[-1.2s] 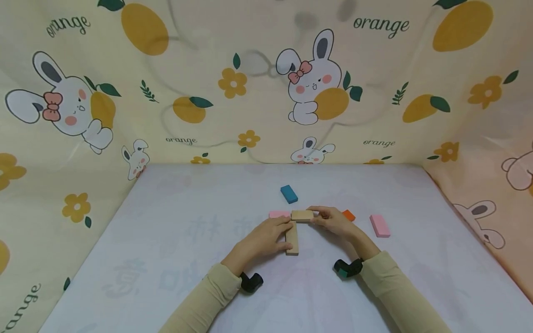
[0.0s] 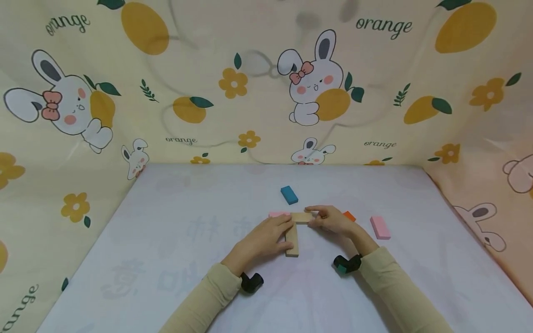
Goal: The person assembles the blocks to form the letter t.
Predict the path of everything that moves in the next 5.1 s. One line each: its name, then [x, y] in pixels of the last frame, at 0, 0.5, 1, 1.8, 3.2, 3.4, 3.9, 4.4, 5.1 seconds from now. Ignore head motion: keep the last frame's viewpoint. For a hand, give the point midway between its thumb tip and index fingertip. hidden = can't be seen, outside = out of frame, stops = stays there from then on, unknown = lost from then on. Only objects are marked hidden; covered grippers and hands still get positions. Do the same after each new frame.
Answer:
right hand: [314, 216] [313, 203] [304, 196] [297, 194] [297, 195] [299, 195] [299, 196] stops

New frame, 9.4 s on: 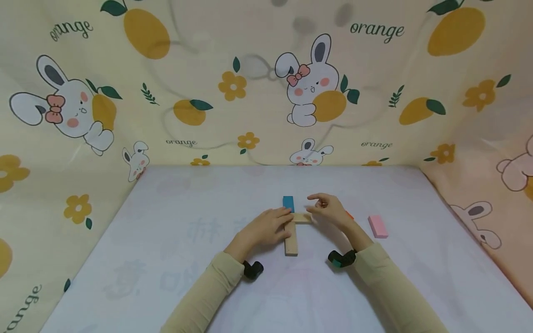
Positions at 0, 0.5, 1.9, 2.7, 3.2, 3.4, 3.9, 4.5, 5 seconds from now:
small orange block: [350, 216] hidden [346, 217] [346, 217] [346, 217] [346, 217] [347, 217] [342, 218] [336, 222]
right hand: [314, 204] [327, 209] [353, 216] [356, 219] [356, 220] [356, 219] [356, 218] [352, 219] [345, 224]

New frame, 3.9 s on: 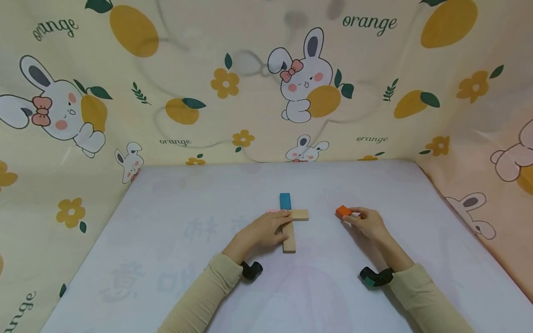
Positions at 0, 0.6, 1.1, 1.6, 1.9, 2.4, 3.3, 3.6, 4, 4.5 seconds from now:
small orange block: [343, 213] [339, 214] [332, 218] [328, 222] [325, 224] [322, 227] [312, 240] [311, 242] [309, 246] [308, 250]
right hand: [353, 213] [348, 215] [342, 220] [338, 224] [336, 225] [332, 228] [322, 240] [321, 243] [319, 246] [317, 251]

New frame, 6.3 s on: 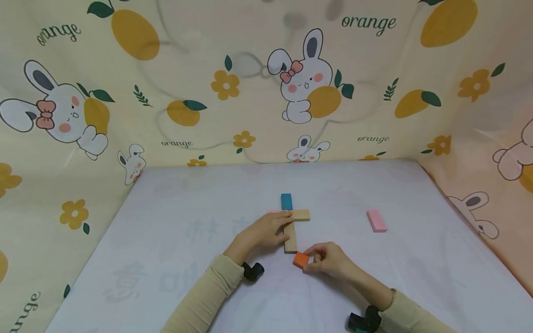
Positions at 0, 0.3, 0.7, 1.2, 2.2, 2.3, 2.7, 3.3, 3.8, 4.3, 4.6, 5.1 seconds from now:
right hand: [310, 263] [309, 262] [306, 261] [304, 262] [310, 257] [311, 255] [316, 247] [327, 237] [336, 232] [348, 227] [355, 223] [371, 220]

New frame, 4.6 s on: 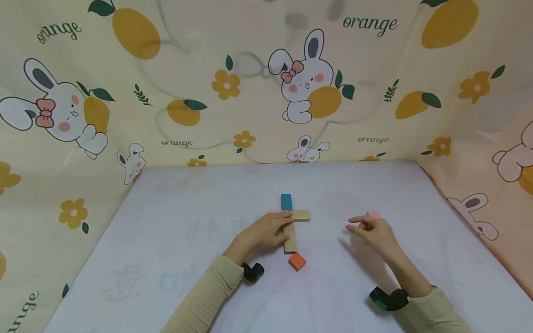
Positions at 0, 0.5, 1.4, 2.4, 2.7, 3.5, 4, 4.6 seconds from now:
right hand: [354, 224] [371, 221] [382, 220] [386, 223] [388, 223] [389, 225] [385, 222] [378, 220]

